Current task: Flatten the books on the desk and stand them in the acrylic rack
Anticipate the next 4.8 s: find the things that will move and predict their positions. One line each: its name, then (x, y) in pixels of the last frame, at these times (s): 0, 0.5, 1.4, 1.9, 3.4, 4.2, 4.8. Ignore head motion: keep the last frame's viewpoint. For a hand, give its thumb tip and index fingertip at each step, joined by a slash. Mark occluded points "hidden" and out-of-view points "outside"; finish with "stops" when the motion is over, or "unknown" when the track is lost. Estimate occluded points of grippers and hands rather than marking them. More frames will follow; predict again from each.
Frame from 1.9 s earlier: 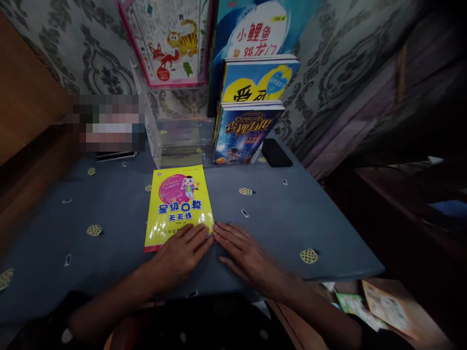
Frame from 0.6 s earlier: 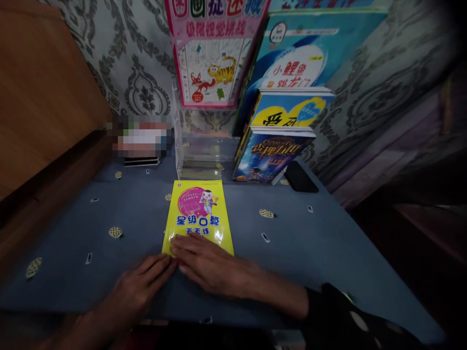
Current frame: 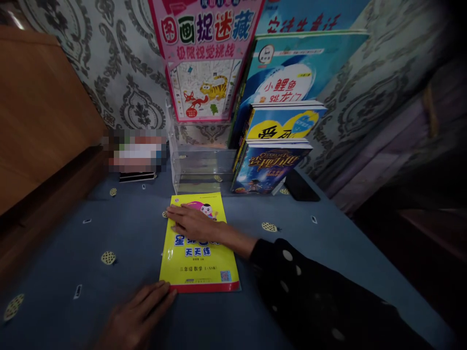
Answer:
left hand: (147, 310)/(175, 293) (165, 268)/(181, 262) (177, 210)/(182, 206) (178, 210)/(181, 206) (220, 283)/(240, 286) (229, 322)/(234, 295) (174, 332)/(185, 303)
right hand: (171, 229)/(163, 216) (172, 217)/(166, 207) (203, 210)/(194, 203) (217, 210)/(210, 201) (215, 212)/(210, 199) (231, 279)/(218, 252) (229, 280)/(215, 253)

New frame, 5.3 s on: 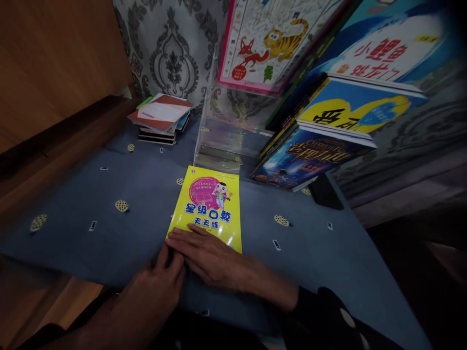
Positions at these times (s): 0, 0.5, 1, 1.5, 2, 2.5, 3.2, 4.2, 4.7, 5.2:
yellow math workbook: (207, 208) (207, 208) (207, 208) (207, 208) (207, 208) (207, 208) (209, 210) (219, 200) (227, 188) (222, 233)
left hand: (168, 278)/(181, 258) (168, 279)/(183, 259) (184, 215)/(189, 214) (198, 181)/(200, 173) (196, 180)/(197, 172) (196, 180)/(196, 172) (195, 196)/(196, 188) (198, 188)/(205, 169) (193, 175)/(201, 167) (192, 214)/(203, 213)
right hand: (180, 257)/(162, 244) (180, 219)/(171, 203) (192, 202)/(180, 189) (216, 191)/(214, 177) (225, 201)/(229, 183) (228, 274)/(227, 216) (231, 274)/(226, 219) (241, 269)/(224, 243) (267, 252)/(240, 230) (251, 200)/(245, 193)

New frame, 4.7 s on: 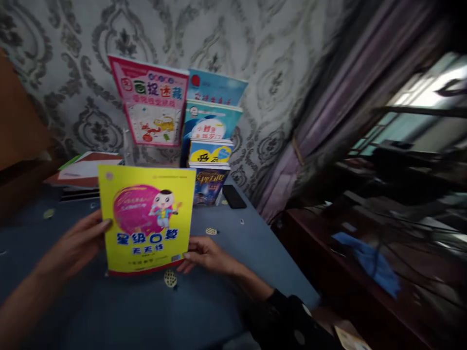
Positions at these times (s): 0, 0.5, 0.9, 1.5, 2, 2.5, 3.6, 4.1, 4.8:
yellow math workbook: (147, 220) (158, 261) (156, 255) (151, 247) stops
left hand: (115, 218)/(125, 209) (122, 253)/(138, 249) (124, 260)/(137, 257) (118, 259)/(136, 243) (127, 265)/(141, 240) (133, 244)/(144, 227) (133, 241)/(143, 225) (131, 231)/(134, 218) (134, 225)/(138, 214)
right hand: (183, 257)/(171, 251) (182, 223)/(176, 219) (175, 216)/(168, 212) (179, 220)/(168, 215) (164, 239)/(165, 223) (163, 243)/(165, 223) (165, 246)/(164, 226) (167, 241)/(168, 225) (165, 243)/(167, 225)

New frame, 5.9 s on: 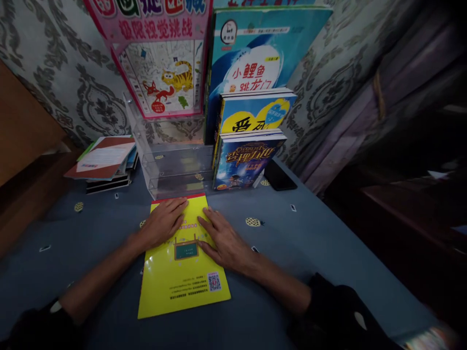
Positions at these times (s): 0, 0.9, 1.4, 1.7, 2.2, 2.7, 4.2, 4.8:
left hand: (183, 215)/(191, 203) (200, 209)/(208, 200) (198, 213)/(211, 208) (197, 213)/(210, 208) (201, 224)/(213, 220) (205, 243)/(218, 237) (186, 339)/(210, 310) outside/(156, 322)
right hand: (197, 242)/(196, 218) (196, 242)/(194, 219) (195, 242)/(195, 222) (201, 244)/(197, 226) (209, 258)/(201, 239) (214, 280)/(204, 259) (236, 333)/(216, 324) (230, 330)/(212, 326)

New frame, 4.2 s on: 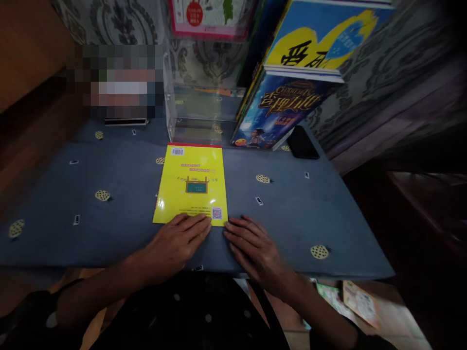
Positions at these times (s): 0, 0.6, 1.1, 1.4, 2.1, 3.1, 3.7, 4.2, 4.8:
yellow math workbook: (192, 183) (192, 183) (192, 183) (192, 183) (192, 183) (192, 183) (192, 183) (192, 183) (191, 224)
left hand: (192, 240)/(213, 228) (147, 237)/(170, 226) (149, 234)/(169, 226) (146, 234)/(168, 224) (148, 229)/(170, 222) (175, 162)/(183, 154) (174, 163)/(183, 155) (174, 169)/(183, 160) (171, 194)/(184, 182)
right hand: (232, 243)/(218, 235) (229, 240)/(215, 234) (165, 224)/(154, 207) (169, 181)/(157, 173) (193, 163)/(185, 151) (213, 164)/(209, 152) (214, 165)/(209, 152) (216, 176)/(209, 163) (226, 259)/(213, 223)

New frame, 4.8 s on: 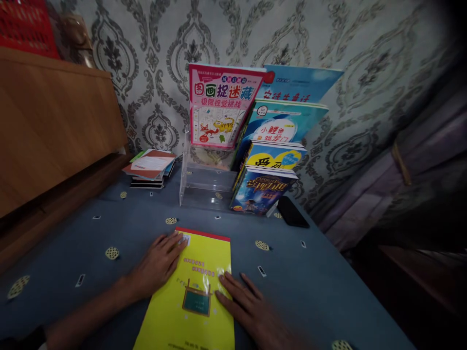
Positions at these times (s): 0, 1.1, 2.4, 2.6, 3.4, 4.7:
yellow math workbook: (193, 294) (194, 307) (210, 214) (207, 226) (204, 234) (204, 253)
left hand: (175, 255)/(188, 243) (163, 260)/(181, 255) (181, 208)/(185, 206) (185, 208)/(186, 211) (191, 223)/(189, 216) (188, 224)/(180, 211)
right hand: outside/(215, 294) (227, 336)/(207, 304) (230, 226)/(222, 222) (228, 230)/(218, 231) (232, 233)/(223, 235) (226, 240)/(225, 225)

